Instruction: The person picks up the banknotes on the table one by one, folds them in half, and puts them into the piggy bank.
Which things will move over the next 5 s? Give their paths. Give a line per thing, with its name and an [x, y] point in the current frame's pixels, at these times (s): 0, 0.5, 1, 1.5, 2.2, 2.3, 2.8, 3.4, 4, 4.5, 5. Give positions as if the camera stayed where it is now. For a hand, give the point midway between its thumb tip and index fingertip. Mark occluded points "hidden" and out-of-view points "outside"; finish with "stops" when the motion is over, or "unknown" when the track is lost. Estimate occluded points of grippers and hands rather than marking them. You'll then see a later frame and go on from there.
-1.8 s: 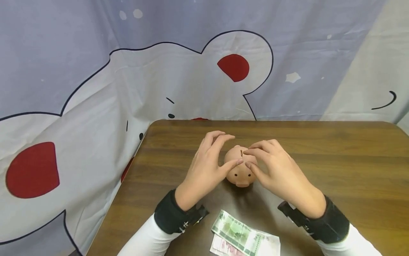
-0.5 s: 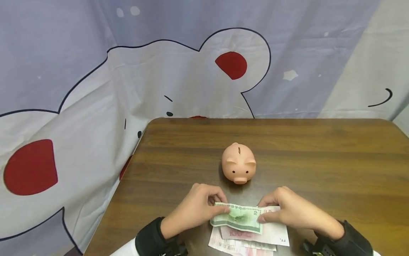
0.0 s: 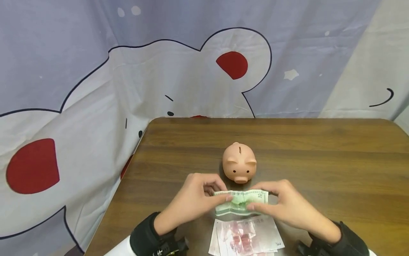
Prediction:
green 2-yuan banknote: [241, 203] [246, 164] [250, 155] [238, 144] [237, 167] [239, 167] [245, 158] [235, 146] [244, 160] [252, 163] [248, 160]
left hand: [227, 195] [223, 156] [235, 150] [234, 142] [234, 157] [234, 156] [230, 148] [226, 143] [240, 158] [242, 161] [237, 158]
right hand: [246, 201] [267, 156] [263, 170] [251, 157] [252, 163] [255, 161] [263, 153] [260, 150] [248, 159] [259, 159] [255, 162]

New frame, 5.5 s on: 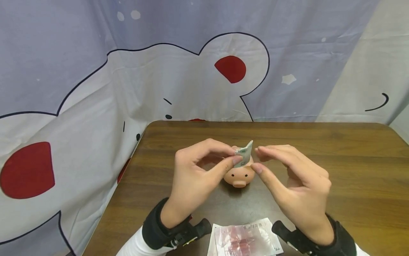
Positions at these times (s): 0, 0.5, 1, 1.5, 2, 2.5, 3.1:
green 2-yuan banknote: [243, 155] [253, 171] [254, 168] [252, 168] [248, 166] [249, 162] [255, 139]
left hand: [237, 159] [244, 168] [249, 171] [247, 169] [244, 164] [244, 163] [235, 143]
right hand: [254, 158] [250, 172] [254, 168] [254, 164] [250, 167] [246, 166] [250, 139]

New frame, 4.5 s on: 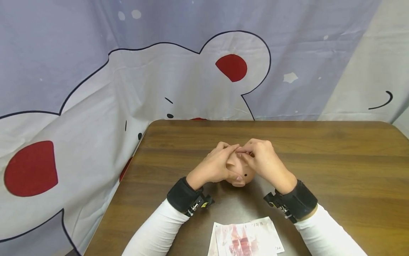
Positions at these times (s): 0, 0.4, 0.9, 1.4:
left hand: [238, 160] [237, 160] [230, 172] [230, 236]
right hand: [235, 152] [237, 155] [231, 185] [248, 226]

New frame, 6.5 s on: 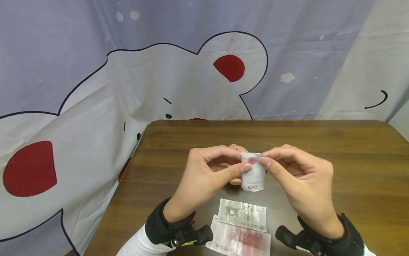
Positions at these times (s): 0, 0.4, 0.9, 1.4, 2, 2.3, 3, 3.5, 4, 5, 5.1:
pink 100-yuan banknote: [253, 171] [251, 168] [245, 159] [246, 152] [251, 170] [252, 171] [246, 163] [245, 161] [255, 134] [235, 145] [236, 147]
left hand: [245, 163] [241, 162] [235, 158] [239, 157] [244, 165] [248, 168] [242, 161] [240, 159] [234, 141] [235, 157] [235, 157]
right hand: [261, 159] [258, 160] [253, 165] [252, 154] [251, 166] [256, 161] [249, 163] [242, 173] [245, 135] [232, 147] [231, 148]

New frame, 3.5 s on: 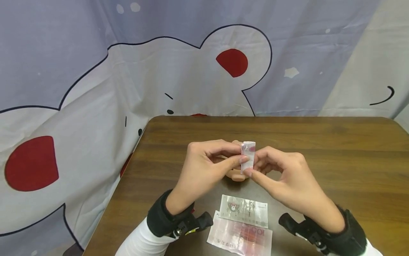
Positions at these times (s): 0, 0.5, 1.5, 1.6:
pink 100-yuan banknote: [248, 158] [258, 130] [237, 141] [238, 144]
left hand: [243, 155] [236, 137] [237, 153] [237, 154]
right hand: [245, 170] [248, 132] [234, 144] [233, 145]

